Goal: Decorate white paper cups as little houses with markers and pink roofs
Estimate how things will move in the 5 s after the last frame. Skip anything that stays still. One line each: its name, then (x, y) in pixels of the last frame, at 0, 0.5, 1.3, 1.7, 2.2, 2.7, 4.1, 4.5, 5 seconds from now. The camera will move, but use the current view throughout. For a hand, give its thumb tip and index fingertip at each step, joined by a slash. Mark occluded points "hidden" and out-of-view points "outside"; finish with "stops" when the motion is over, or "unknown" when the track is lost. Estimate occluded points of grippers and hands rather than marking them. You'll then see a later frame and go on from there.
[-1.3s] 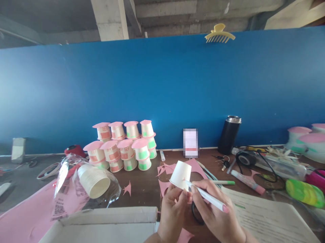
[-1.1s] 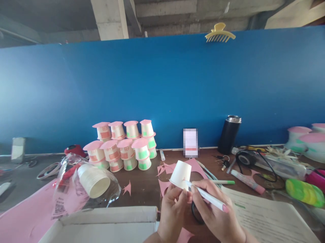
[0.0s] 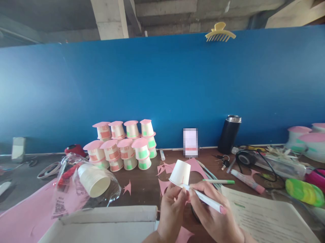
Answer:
white marker with pink end: (204, 198) (203, 199) (210, 195) (208, 193) stops
left hand: (189, 187)/(191, 200) (188, 187)/(190, 200) (182, 183)/(187, 186) (184, 186)/(188, 190) (187, 187)/(190, 193) (187, 188)/(190, 193) (185, 187)/(187, 191) (184, 186)/(187, 190) (182, 185)/(184, 189)
right hand: (193, 191)/(191, 193) (191, 193)/(190, 195) (197, 188)/(196, 186) stops

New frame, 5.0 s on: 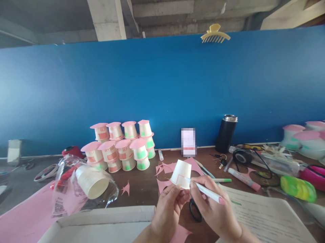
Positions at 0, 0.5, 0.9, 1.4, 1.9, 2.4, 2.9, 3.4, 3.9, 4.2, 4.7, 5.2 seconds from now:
left hand: (180, 184)/(182, 188) (179, 184)/(180, 188) (178, 184)/(179, 188) (176, 185)/(178, 187) (176, 185)/(178, 186) (176, 185)/(176, 187) (175, 185)/(174, 187) (175, 184)/(174, 186) (175, 185)/(174, 186) stops

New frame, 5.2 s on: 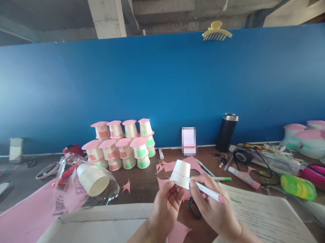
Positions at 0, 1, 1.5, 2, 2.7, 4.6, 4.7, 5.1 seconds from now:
white paper cup: (181, 174) (180, 174) (180, 173) (179, 173) (174, 168) hidden hidden (178, 171)
white marker with pink end: (204, 189) (203, 190) (203, 191) (201, 192) (211, 184) (204, 189) stops
left hand: (173, 183)/(172, 184) (173, 182)/(171, 183) (173, 182)/(172, 183) (172, 182)/(171, 184) (172, 179)/(173, 176) unknown
right hand: (193, 183)/(193, 186) (192, 185)/(192, 188) (192, 185)/(193, 190) (191, 187)/(192, 194) (200, 177)/(197, 169) (193, 184)/(189, 176) (192, 185)/(190, 179) (191, 185)/(189, 181)

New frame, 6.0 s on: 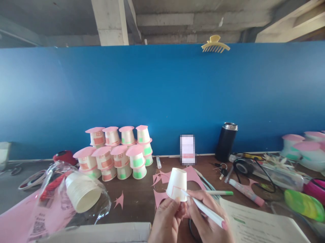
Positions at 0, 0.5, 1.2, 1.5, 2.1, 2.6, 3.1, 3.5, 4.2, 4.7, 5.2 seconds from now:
left hand: (180, 198)/(181, 201) (179, 198)/(180, 201) (178, 198)/(180, 198) (179, 197)/(179, 198) (174, 197)/(174, 197) (173, 197)/(174, 198) (175, 197)/(175, 199) (177, 198)/(177, 201) stops
right hand: (191, 201)/(188, 196) (191, 200)/(188, 195) (192, 199)/(189, 195) (193, 199)/(190, 195) (195, 198)/(192, 194) (193, 201)/(190, 197) (191, 200)/(189, 197) (192, 201)/(188, 198) (189, 202)/(188, 206) (190, 201)/(188, 203) (192, 200)/(188, 198)

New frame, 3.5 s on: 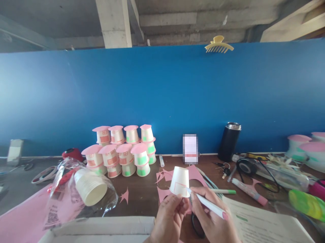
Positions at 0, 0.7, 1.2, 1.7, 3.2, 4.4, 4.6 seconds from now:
left hand: (181, 194)/(180, 197) (181, 194)/(180, 198) (180, 193)/(180, 197) (180, 194)/(182, 198) (183, 195)/(185, 202) (185, 196)/(190, 200) (185, 196)/(190, 201)
right hand: (194, 197)/(191, 194) (192, 198)/(191, 202) (193, 197)/(191, 199) (194, 196)/(191, 194) (195, 196)/(192, 195) (193, 197)/(192, 201) (192, 197)/(193, 203)

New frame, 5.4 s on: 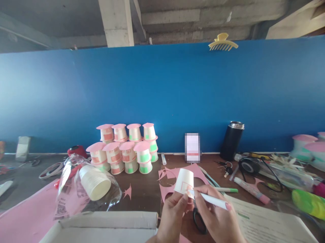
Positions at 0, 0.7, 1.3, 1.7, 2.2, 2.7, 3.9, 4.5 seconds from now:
left hand: (188, 193)/(194, 199) (189, 194)/(194, 200) (188, 194)/(193, 201) (187, 193)/(194, 200) (189, 194)/(194, 202) (189, 194)/(195, 203) (191, 195)/(198, 208) (191, 197)/(197, 213)

